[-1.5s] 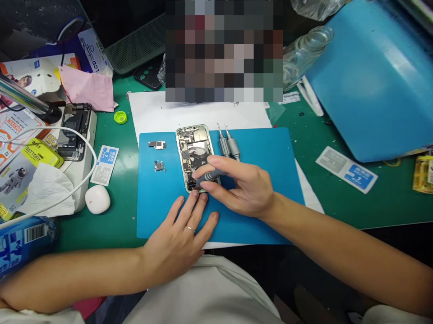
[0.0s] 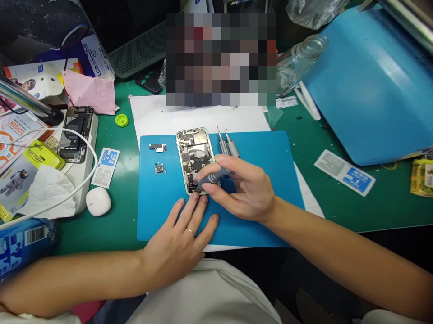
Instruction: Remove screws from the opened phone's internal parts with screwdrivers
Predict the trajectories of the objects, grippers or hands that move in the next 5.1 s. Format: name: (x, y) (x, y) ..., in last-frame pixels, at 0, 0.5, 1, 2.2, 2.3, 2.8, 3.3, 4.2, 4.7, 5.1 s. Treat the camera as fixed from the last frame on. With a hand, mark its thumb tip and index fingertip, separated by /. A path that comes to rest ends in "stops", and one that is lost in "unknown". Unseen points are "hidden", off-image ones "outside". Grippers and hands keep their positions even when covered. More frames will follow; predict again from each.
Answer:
gray precision screwdriver: (211, 178) (211, 174) (213, 173) (200, 188) (199, 189) (200, 186) (201, 183) (200, 181) (203, 179) (214, 173)
right hand: (205, 186)/(218, 159) (203, 183)/(211, 155) (204, 184)/(214, 155) (194, 195)/(188, 185) (192, 196)/(186, 188) (191, 194)/(186, 184) (193, 192)/(197, 172) (191, 191)/(192, 169) (195, 188)/(198, 167) (202, 181)/(213, 156)

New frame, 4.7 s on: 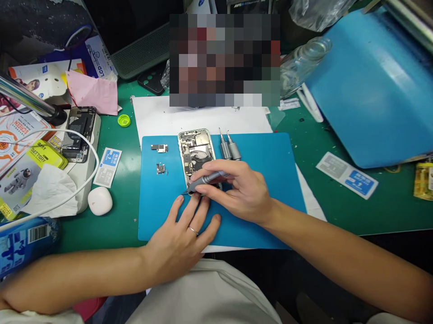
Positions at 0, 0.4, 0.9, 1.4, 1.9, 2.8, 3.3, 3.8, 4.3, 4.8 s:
gray precision screwdriver: (205, 180) (216, 174) (225, 170) (255, 149) (247, 145) (257, 172) (259, 174) (287, 152) (249, 153) (234, 151)
left hand: (207, 244)/(218, 215) (208, 246)/(218, 215) (208, 249)/(218, 216) (207, 253)/(217, 215) stops
right hand: (197, 188)/(200, 168) (204, 182)/(216, 158) (210, 176)/(236, 148) (243, 158)/(247, 150) (238, 176)/(233, 154) (268, 182)/(261, 171) (266, 190)/(268, 171) (288, 172)/(287, 155) (252, 177)/(241, 172) (238, 177)/(231, 172)

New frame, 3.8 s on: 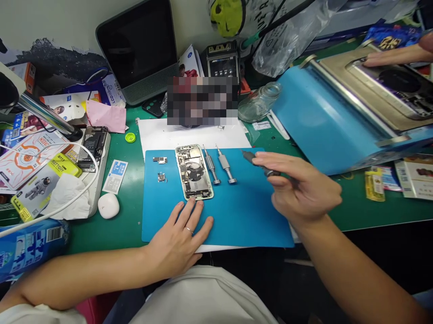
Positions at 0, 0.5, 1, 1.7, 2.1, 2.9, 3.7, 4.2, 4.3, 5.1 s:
gray precision screwdriver: (257, 162) (235, 164) (223, 163) stops
dark gray precision screwdriver: (210, 164) (210, 164) (210, 164) (224, 173) (261, 159) (218, 178) (207, 186) (202, 191) stops
silver precision screwdriver: (224, 163) (224, 163) (216, 163) stops
right hand: (262, 178)/(258, 165) (240, 184)/(230, 180) (228, 184)/(222, 180) (236, 185)/(231, 179) (283, 154)/(277, 149) (213, 184)/(227, 163) (205, 192)/(212, 177) (202, 197)/(204, 190) (203, 196)/(203, 192) (204, 193)/(199, 183)

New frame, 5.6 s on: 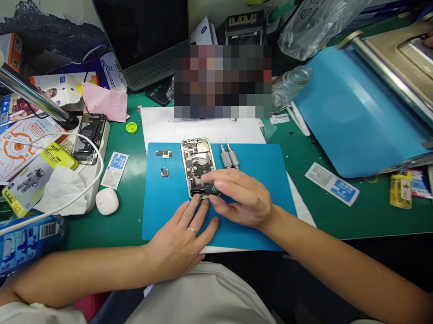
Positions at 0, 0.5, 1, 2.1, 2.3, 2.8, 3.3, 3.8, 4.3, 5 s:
dark gray precision screwdriver: (210, 190) (211, 187) (216, 185) (212, 186) (211, 188) (213, 187) (221, 182) (216, 186) (203, 191) (203, 187)
right hand: (210, 193)/(211, 186) (211, 191)/(214, 185) (213, 189)/(221, 173) (212, 191)/(216, 180) (211, 192)/(216, 182) (213, 191)/(216, 179) (219, 187)/(238, 168) (212, 192)/(230, 172) (201, 197)/(194, 188) (201, 195)/(199, 182)

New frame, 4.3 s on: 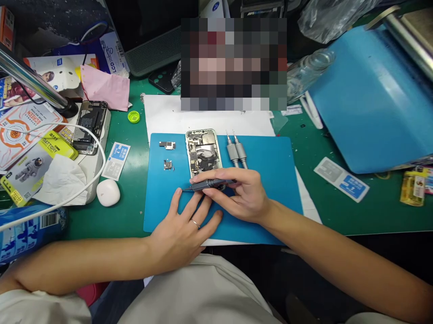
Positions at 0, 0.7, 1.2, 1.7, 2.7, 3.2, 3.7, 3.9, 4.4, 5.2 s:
dark gray precision screwdriver: (208, 184) (208, 180) (207, 178) (228, 166) (215, 179) (213, 179) (205, 193) (206, 195) (206, 197) (213, 181)
right hand: (205, 190)/(199, 180) (205, 188)/(204, 173) (204, 185)/(207, 167) (222, 174)/(242, 147) (212, 186)/(225, 171) (210, 184)/(223, 168) (207, 199)/(200, 203) (208, 201)/(201, 207) (207, 202)/(202, 208) (212, 186)/(225, 174)

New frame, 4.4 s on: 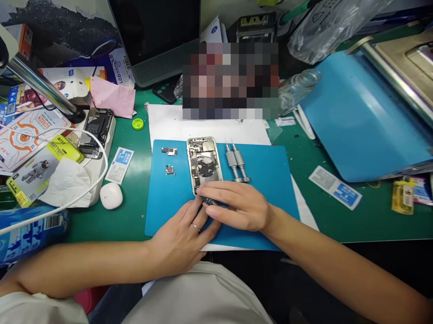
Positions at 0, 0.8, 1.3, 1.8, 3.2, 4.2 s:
dark gray precision screwdriver: (207, 201) (214, 185) (211, 186) (208, 180) (216, 180) (210, 184)
right hand: (208, 206)/(203, 211) (213, 191)/(226, 178) (209, 190)/(218, 176) (206, 183)/(199, 167) (209, 181)/(220, 162) (201, 188)/(207, 181)

